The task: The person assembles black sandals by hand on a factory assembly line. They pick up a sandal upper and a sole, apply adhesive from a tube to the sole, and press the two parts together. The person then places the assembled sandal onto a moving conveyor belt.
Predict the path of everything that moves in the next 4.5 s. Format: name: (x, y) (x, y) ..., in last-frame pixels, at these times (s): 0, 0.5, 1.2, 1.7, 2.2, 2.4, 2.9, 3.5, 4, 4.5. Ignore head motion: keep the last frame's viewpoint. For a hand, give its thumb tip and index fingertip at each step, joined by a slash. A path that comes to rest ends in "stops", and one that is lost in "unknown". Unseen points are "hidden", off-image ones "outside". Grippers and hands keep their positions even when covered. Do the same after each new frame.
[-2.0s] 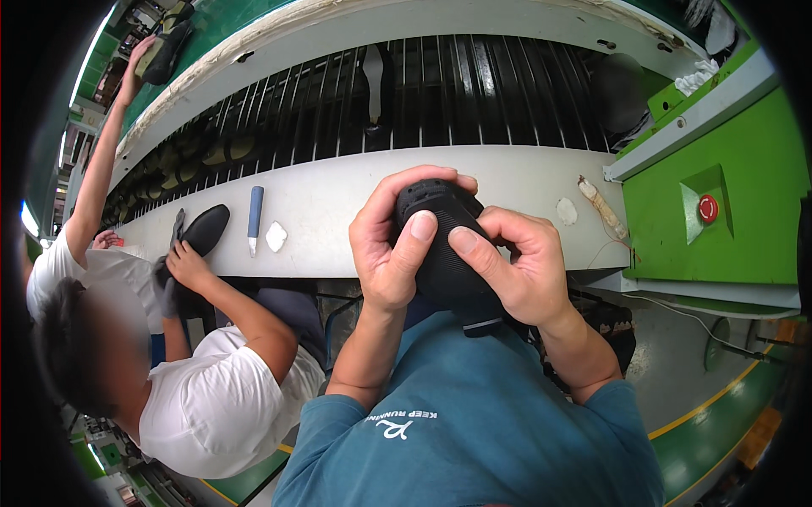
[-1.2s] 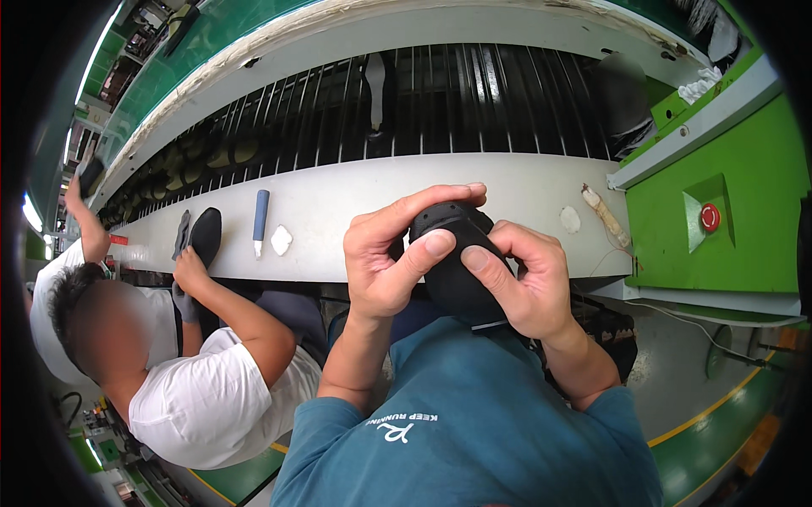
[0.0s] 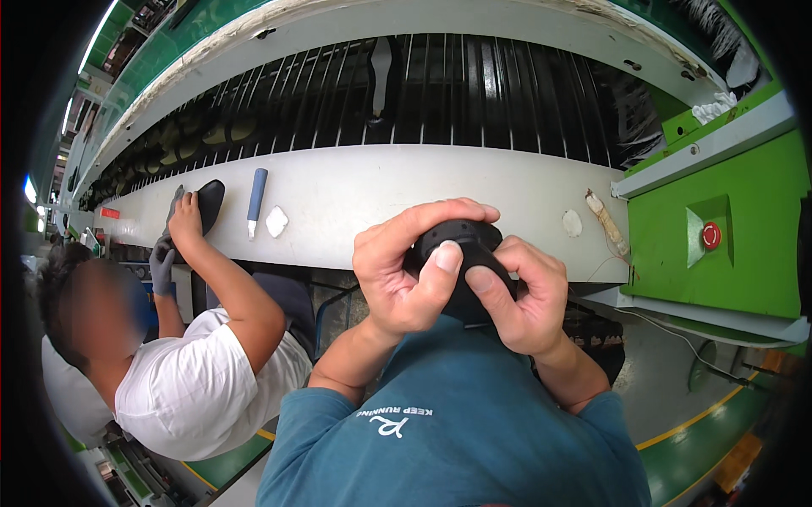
black perforated sandal upper on green last: (453, 247) (449, 245) (458, 188) (456, 192) (443, 228) (419, 253) (388, 272) (399, 279) (403, 232) (433, 204)
black rubber sole: (463, 279) (462, 277) (484, 186) (480, 182) (461, 240) (428, 270) (398, 299) (400, 311) (410, 259) (468, 211)
left hand: (458, 253)/(472, 205) (468, 244)/(469, 208) (406, 119)/(476, 127) (408, 118)/(471, 125) (415, 236)/(446, 179) (385, 272)/(420, 215) (374, 302)/(386, 251) (394, 315)/(394, 278) (327, 246)/(342, 224) (412, 176)/(383, 151)
right hand: (466, 274)/(478, 273) (461, 269)/(476, 267) (458, 153)/(483, 164) (457, 149)/(484, 160) (428, 255)/(468, 222) (416, 291)/(448, 256) (403, 300)/(431, 282) (415, 319)/(472, 297) (477, 278)/(473, 237) (441, 213)/(474, 176)

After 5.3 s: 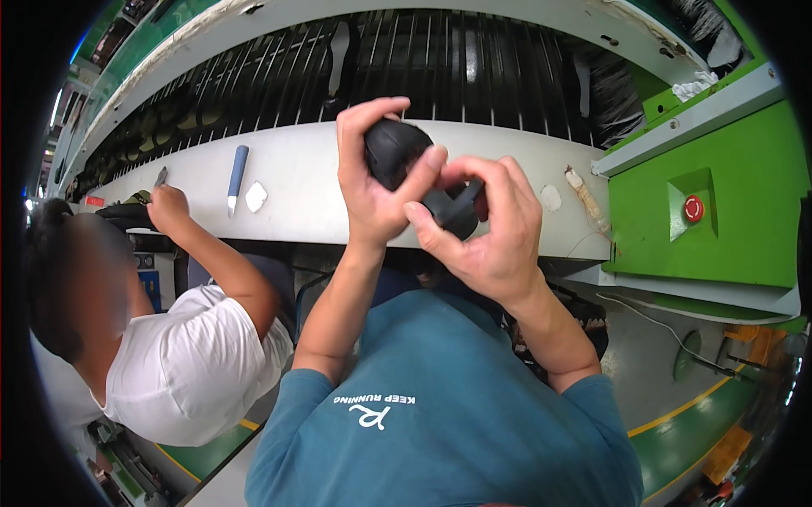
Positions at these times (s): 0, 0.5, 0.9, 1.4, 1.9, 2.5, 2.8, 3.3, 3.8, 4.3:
black perforated sandal upper on green last: (409, 165) (395, 158) (399, 166) (395, 162) (390, 157) (379, 160) (385, 169) (407, 234) (420, 252) (417, 258)
black rubber sole: (450, 213) (418, 169) (417, 173) (416, 181) (413, 179) (398, 194) (398, 200) (417, 278) (428, 288) (425, 297)
left hand: (438, 154)/(400, 107) (325, 117)/(377, 89) (307, 122)/(380, 98) (388, 123)/(380, 98) (406, 128)/(378, 98) (396, 148)/(369, 103) (397, 153)/(377, 108) (420, 225)/(416, 176) (437, 252)/(439, 204) (429, 262)/(431, 219)
right hand: (416, 213)/(453, 167) (396, 182)/(428, 137) (391, 179)/(426, 136) (396, 184)/(422, 141) (396, 184)/(417, 140) (403, 171)/(405, 130) (396, 163)/(406, 134) (422, 234)/(435, 209) (435, 251)/(449, 227) (433, 264)/(446, 236)

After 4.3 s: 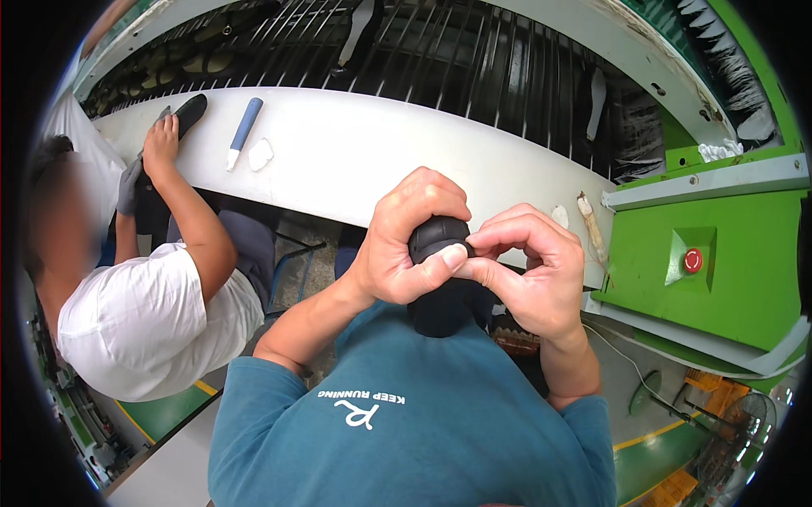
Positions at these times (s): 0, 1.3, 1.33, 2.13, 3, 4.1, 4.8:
black perforated sandal upper on green last: (441, 253) (415, 211) (415, 213) (415, 207) (422, 203) (458, 172) (450, 177)
black rubber sole: (443, 294) (428, 241) (428, 242) (424, 235) (422, 231) (472, 187) (454, 202)
left hand: (454, 260)/(462, 217) (389, 241)/(371, 196) (389, 242)/(371, 195) (380, 233)/(370, 197) (409, 218)/(372, 186) (448, 225)/(426, 174) (426, 214)/(418, 177)
right hand: (456, 263)/(476, 238) (403, 234)/(410, 222) (404, 235)/(410, 222) (404, 233)/(417, 214) (448, 223)/(467, 211) (464, 193)/(514, 159) (461, 197)/(477, 157)

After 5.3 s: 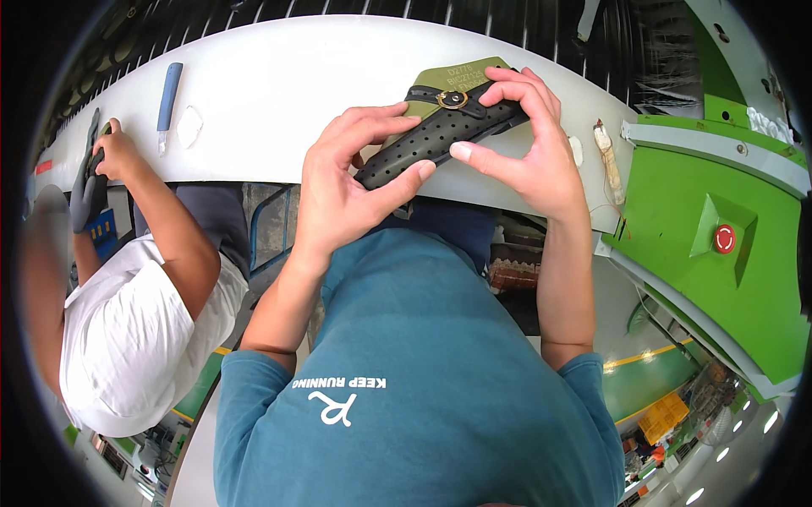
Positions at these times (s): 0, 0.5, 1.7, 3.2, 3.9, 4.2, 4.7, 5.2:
left hand: (418, 168)/(414, 121) (407, 155)/(401, 125) (305, 74)/(353, 94) (349, 88)/(341, 105) (374, 97)/(366, 107) (379, 100)/(372, 109) (383, 96)/(375, 108) (409, 95)/(400, 103)
right hand: (459, 156)/(489, 104) (479, 135)/(498, 97) unknown

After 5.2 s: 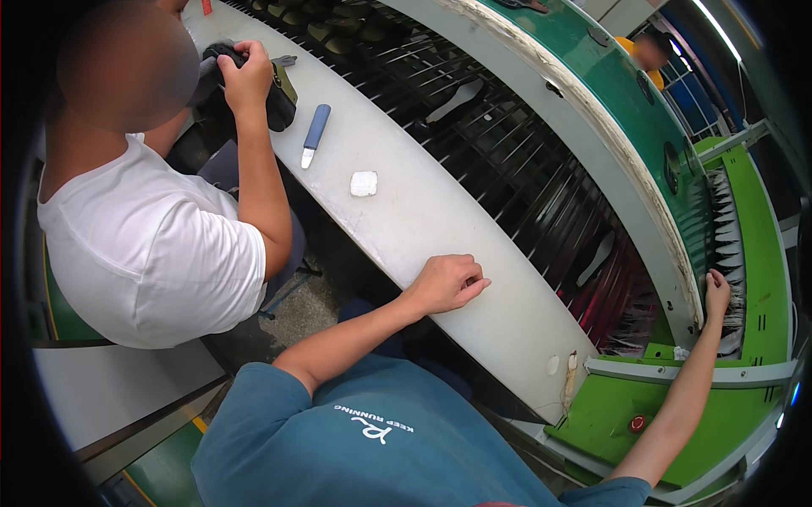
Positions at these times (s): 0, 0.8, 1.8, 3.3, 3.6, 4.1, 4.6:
black perforated sandal upper on green last: (594, 260) (594, 260) (588, 245) (584, 317) (584, 317) (584, 317) (488, 271)
black rubber sole: hidden (668, 150) (686, 181) (594, 261) (582, 278) (575, 340) (552, 361)
left hand: (484, 282)/(473, 284) (471, 274)/(461, 276) (560, 282)/(571, 270) (570, 151)/(632, 185) (581, 172)/(638, 218) (611, 292)/(601, 318) (538, 260)/(522, 225)
right hand: (709, 275)/(711, 268) (648, 158)/(649, 148) (697, 205)/(690, 198) (564, 344)/(564, 319) (536, 357)/(537, 336) (522, 372)/(521, 345) (535, 372)/(533, 362)

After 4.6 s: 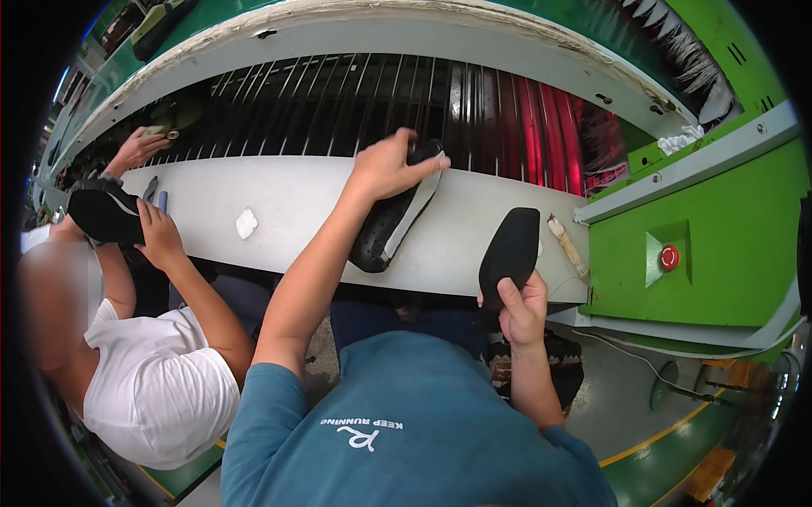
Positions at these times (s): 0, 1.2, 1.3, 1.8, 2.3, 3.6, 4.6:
black perforated sandal upper on green last: (398, 209) (431, 250) (431, 243) (429, 242) (429, 251) (449, 243) (453, 253)
black rubber sole: (509, 260) (528, 252) (527, 252) (511, 264) (497, 265) (472, 294) (458, 297)
left hand: (442, 164)/(412, 142) (450, 310)/(471, 305) (448, 289)/(467, 280) (447, 235)/(443, 188) (430, 234)/(446, 202) (412, 215)/(474, 205) (459, 267)/(479, 221)
right hand: (501, 281)/(496, 269) (532, 257)/(524, 244) (532, 257)/(525, 241) (520, 269)/(511, 249) (502, 273)/(491, 258) (482, 300)/(486, 298) (469, 302)/(473, 310)

